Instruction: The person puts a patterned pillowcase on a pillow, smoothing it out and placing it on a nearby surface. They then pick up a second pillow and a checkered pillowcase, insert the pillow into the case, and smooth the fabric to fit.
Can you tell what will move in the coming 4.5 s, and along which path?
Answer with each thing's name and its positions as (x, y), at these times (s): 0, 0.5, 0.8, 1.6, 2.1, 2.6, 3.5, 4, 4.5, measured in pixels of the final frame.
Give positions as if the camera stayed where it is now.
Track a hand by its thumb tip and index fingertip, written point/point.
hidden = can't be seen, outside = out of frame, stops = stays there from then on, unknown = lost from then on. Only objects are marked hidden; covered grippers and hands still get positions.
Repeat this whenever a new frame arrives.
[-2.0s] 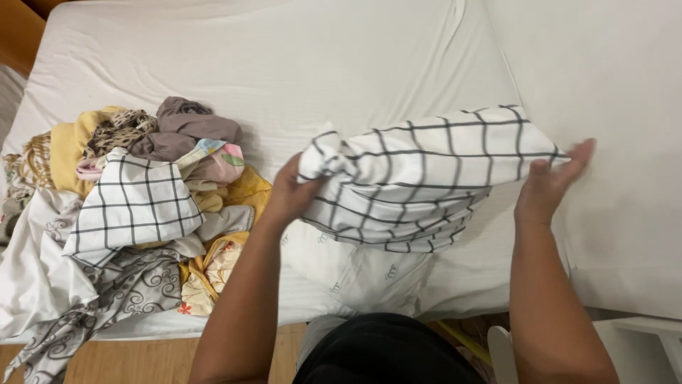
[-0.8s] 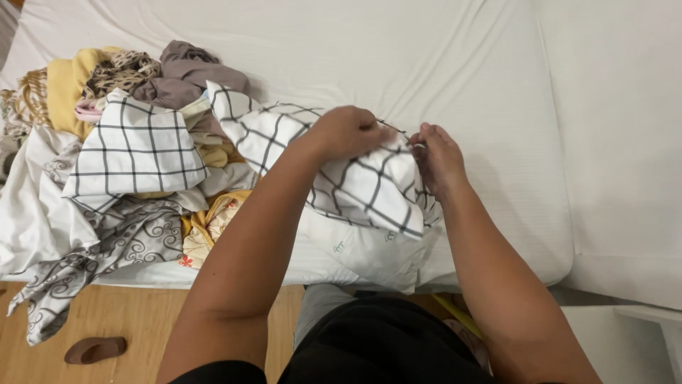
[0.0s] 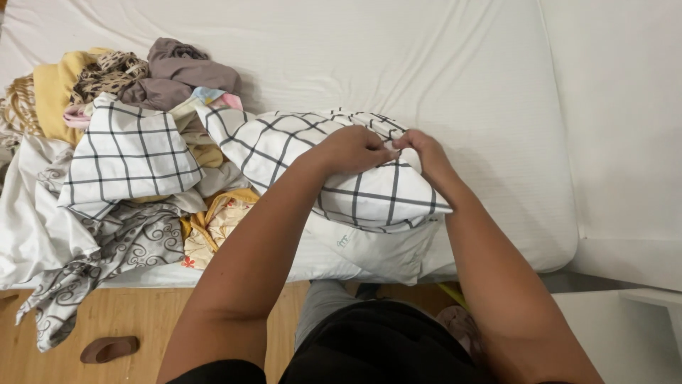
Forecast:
white checkered pillowcase: (336, 171) (326, 168) (328, 167) (327, 164) (328, 161) (331, 166) (340, 131) (334, 135) (340, 147)
left hand: (396, 155)/(377, 164) (398, 136)/(384, 148) (406, 142)/(392, 149) (406, 149)/(398, 160) (371, 145)/(363, 146) (361, 126)/(354, 132) (411, 157)/(384, 115) (397, 93)/(359, 115) (401, 128)/(366, 122)
right hand: (405, 140)/(396, 149) (421, 170)/(402, 169) (409, 170)/(403, 167) (417, 161)/(410, 157) (420, 171)/(423, 166) (398, 174)/(401, 162) (407, 175)/(432, 166) (417, 174)/(424, 178) (429, 167)/(450, 143)

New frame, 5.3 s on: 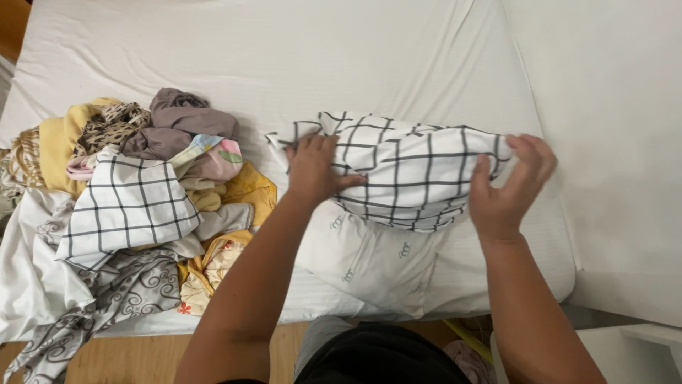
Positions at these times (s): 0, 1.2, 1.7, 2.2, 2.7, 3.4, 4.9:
white checkered pillowcase: (400, 171) (430, 173) (440, 187) (437, 183) (443, 180) (373, 130) (384, 134)
white pillow: (373, 254) (370, 253) (374, 262) (371, 265) (370, 275) (370, 237) (367, 209)
left hand: (365, 183)/(334, 137) (356, 170)/(359, 171) (338, 177)/(345, 181) (337, 180)/(349, 192) (324, 178)/(331, 177) (309, 219)/(306, 220) (392, 191)/(388, 191)
right hand: (468, 157)/(485, 144) (403, 180)/(401, 157) (417, 172)/(421, 162) (449, 138)/(455, 134) (465, 111)/(472, 104) (416, 138)/(420, 134) (397, 200)/(406, 186)

